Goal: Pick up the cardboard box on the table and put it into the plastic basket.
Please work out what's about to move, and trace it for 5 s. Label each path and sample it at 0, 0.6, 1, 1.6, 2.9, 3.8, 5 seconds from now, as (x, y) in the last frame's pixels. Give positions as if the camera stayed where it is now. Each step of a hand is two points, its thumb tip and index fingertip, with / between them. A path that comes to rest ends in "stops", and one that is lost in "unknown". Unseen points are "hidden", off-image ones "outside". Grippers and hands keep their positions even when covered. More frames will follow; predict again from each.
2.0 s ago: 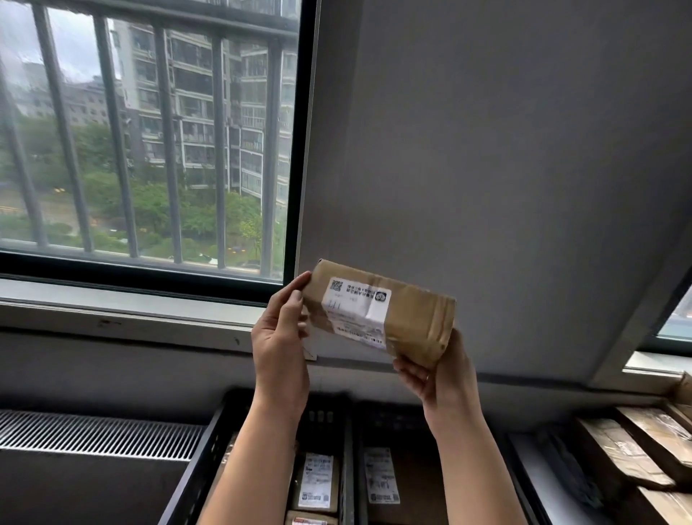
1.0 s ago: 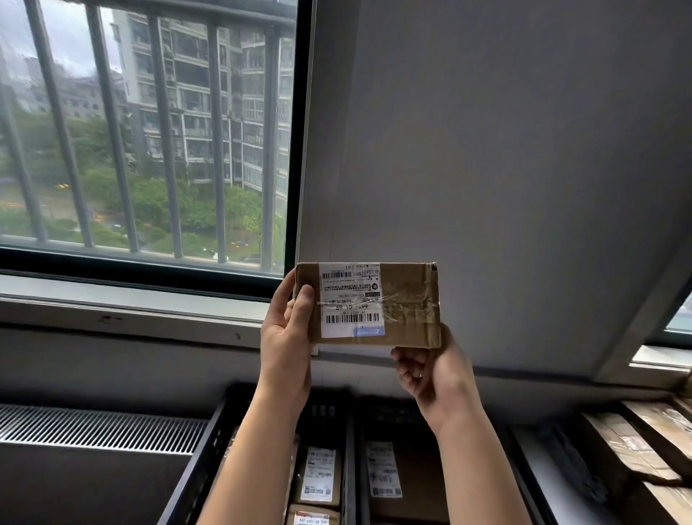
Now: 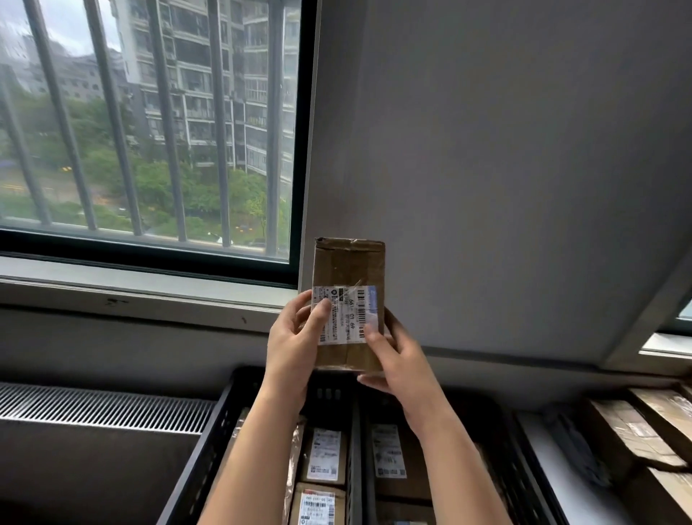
small narrow cardboard box: (348, 304) (320, 418) (325, 450) (322, 454) (324, 445) (326, 443) (330, 449)
left hand: (332, 301)/(322, 293) (301, 430)/(311, 421) (303, 475)/(301, 458) (302, 478)/(300, 469) (295, 481)/(302, 466) (311, 471)/(306, 466) (436, 379)/(439, 384)
right hand: (366, 320)/(364, 305) (329, 445)/(324, 436) (321, 475)/(333, 445) (312, 494)/(310, 468) (312, 489)/(316, 468) (314, 477)/(321, 462) (460, 398)/(448, 396)

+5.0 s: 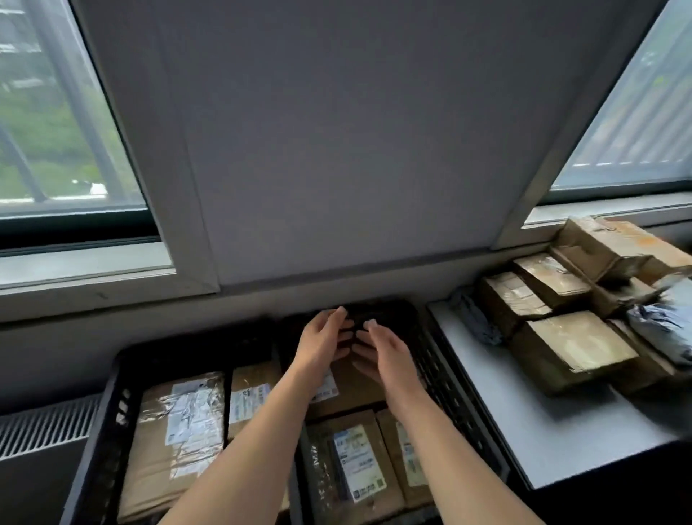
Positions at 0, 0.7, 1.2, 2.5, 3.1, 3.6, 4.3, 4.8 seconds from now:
cardboard box with clear tape: (573, 350) (573, 350) (573, 350) (519, 321) (467, 130) outside outside outside
left hand: (342, 309)/(348, 313) (533, 283)/(539, 291) (574, 292)/(576, 302) (512, 300)/(491, 294) (447, 90)/(420, 74) outside outside outside
right hand: (368, 324)/(357, 324) (589, 296)/(565, 303) (630, 295)/(619, 304) (579, 316)/(589, 307) (535, 112)/(547, 88) outside outside outside

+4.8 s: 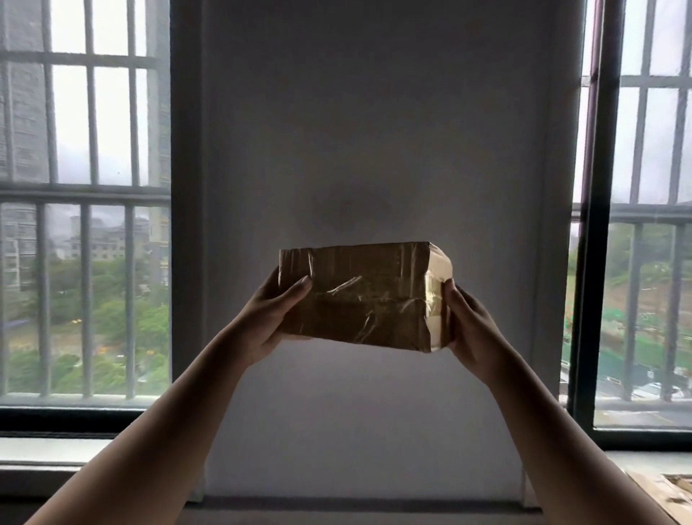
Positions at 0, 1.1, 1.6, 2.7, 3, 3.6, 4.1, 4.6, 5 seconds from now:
cardboard box with clear tape: (364, 296) (354, 315) (348, 321) (368, 319) (361, 322) (342, 331) (349, 327) (345, 333) (344, 305)
left hand: (316, 283)/(312, 266) (351, 319)/(323, 272) (337, 326)/(313, 284) (292, 290)/(313, 297) (327, 312)/(317, 302) (282, 316)/(288, 316) (299, 296)/(322, 308) (302, 311)/(323, 326) (314, 362)/(301, 300)
right hand: (443, 283)/(420, 281) (390, 308)/(391, 281) (412, 303)/(395, 297) (414, 332)/(424, 314) (406, 337)/(416, 318) (410, 330)/(397, 319) (371, 338)/(388, 316) (364, 354)/(384, 324) (365, 371)/(385, 342)

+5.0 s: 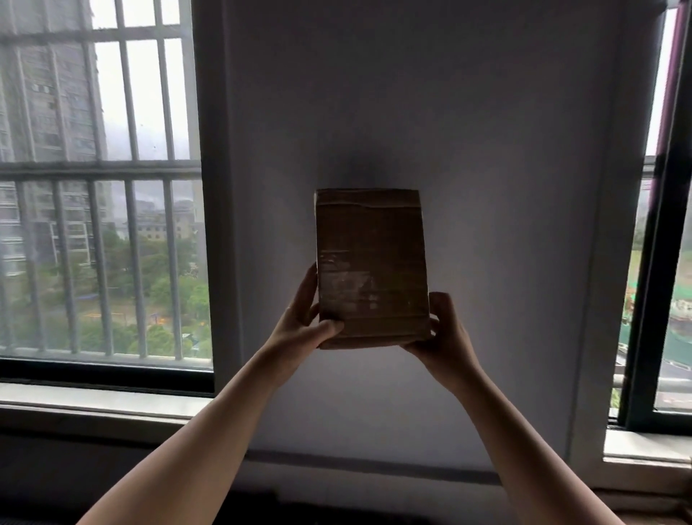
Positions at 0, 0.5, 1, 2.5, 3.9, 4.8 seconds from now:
cardboard box with clear tape: (372, 268) (367, 273) (351, 300) (351, 426) outside outside
left hand: (341, 326)/(327, 264) (339, 329)/(328, 270) (285, 288)/(323, 296) (333, 392)/(331, 388) outside (440, 495)/(440, 494)
right hand: (395, 337)/(416, 308) (390, 341)/(412, 311) (382, 325)/(399, 298) (379, 411)/(385, 391) outside (459, 507)/(474, 509)

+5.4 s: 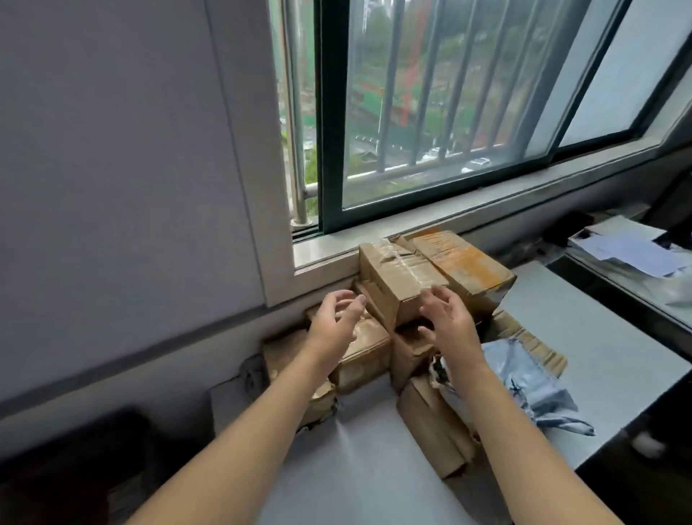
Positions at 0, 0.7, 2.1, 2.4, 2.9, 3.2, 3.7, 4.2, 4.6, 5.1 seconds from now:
cardboard box with orange tape: (463, 271) (465, 261) (299, 171) outside hidden hidden hidden hidden hidden hidden
left hand: (361, 296)/(357, 293) (494, 272)/(467, 266) (223, 153)/(192, 92) unknown
right hand: (423, 292)/(431, 287) (495, 267)/(516, 265) (340, 108)/(403, 77) unknown

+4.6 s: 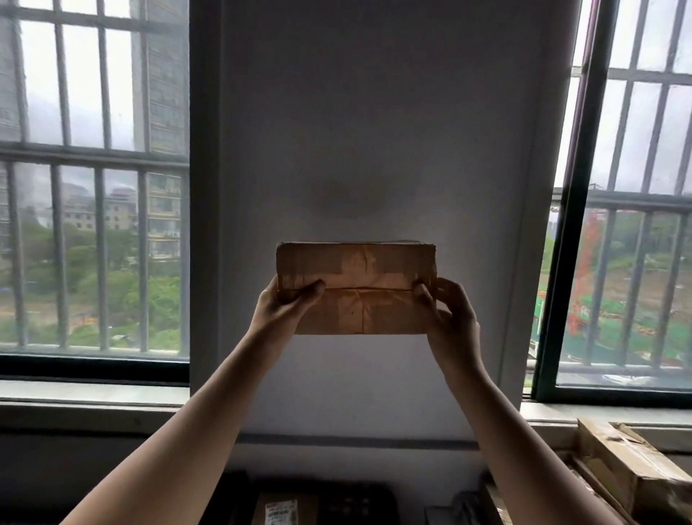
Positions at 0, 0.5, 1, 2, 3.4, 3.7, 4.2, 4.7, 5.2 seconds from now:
cardboard box with orange tape: (357, 288) (345, 296) (360, 296) (325, 308) (341, 300) (342, 295) (340, 303) (335, 320) (331, 317)
left hand: (328, 284)/(318, 274) (292, 287)/(293, 292) (322, 273)/(327, 267) (261, 302)/(282, 294) (285, 335)/(284, 289) (285, 336)/(285, 281) (274, 303)/(273, 287) (266, 291)/(290, 294) (271, 295)/(294, 297)
right hand: (421, 287)/(424, 283) (419, 296)/(409, 290) (386, 303)/(408, 280) (350, 322)/(384, 283) (378, 351)/(400, 318) (381, 353)/(399, 319) (381, 322)/(403, 300) (391, 305)/(390, 285) (390, 299)/(382, 289)

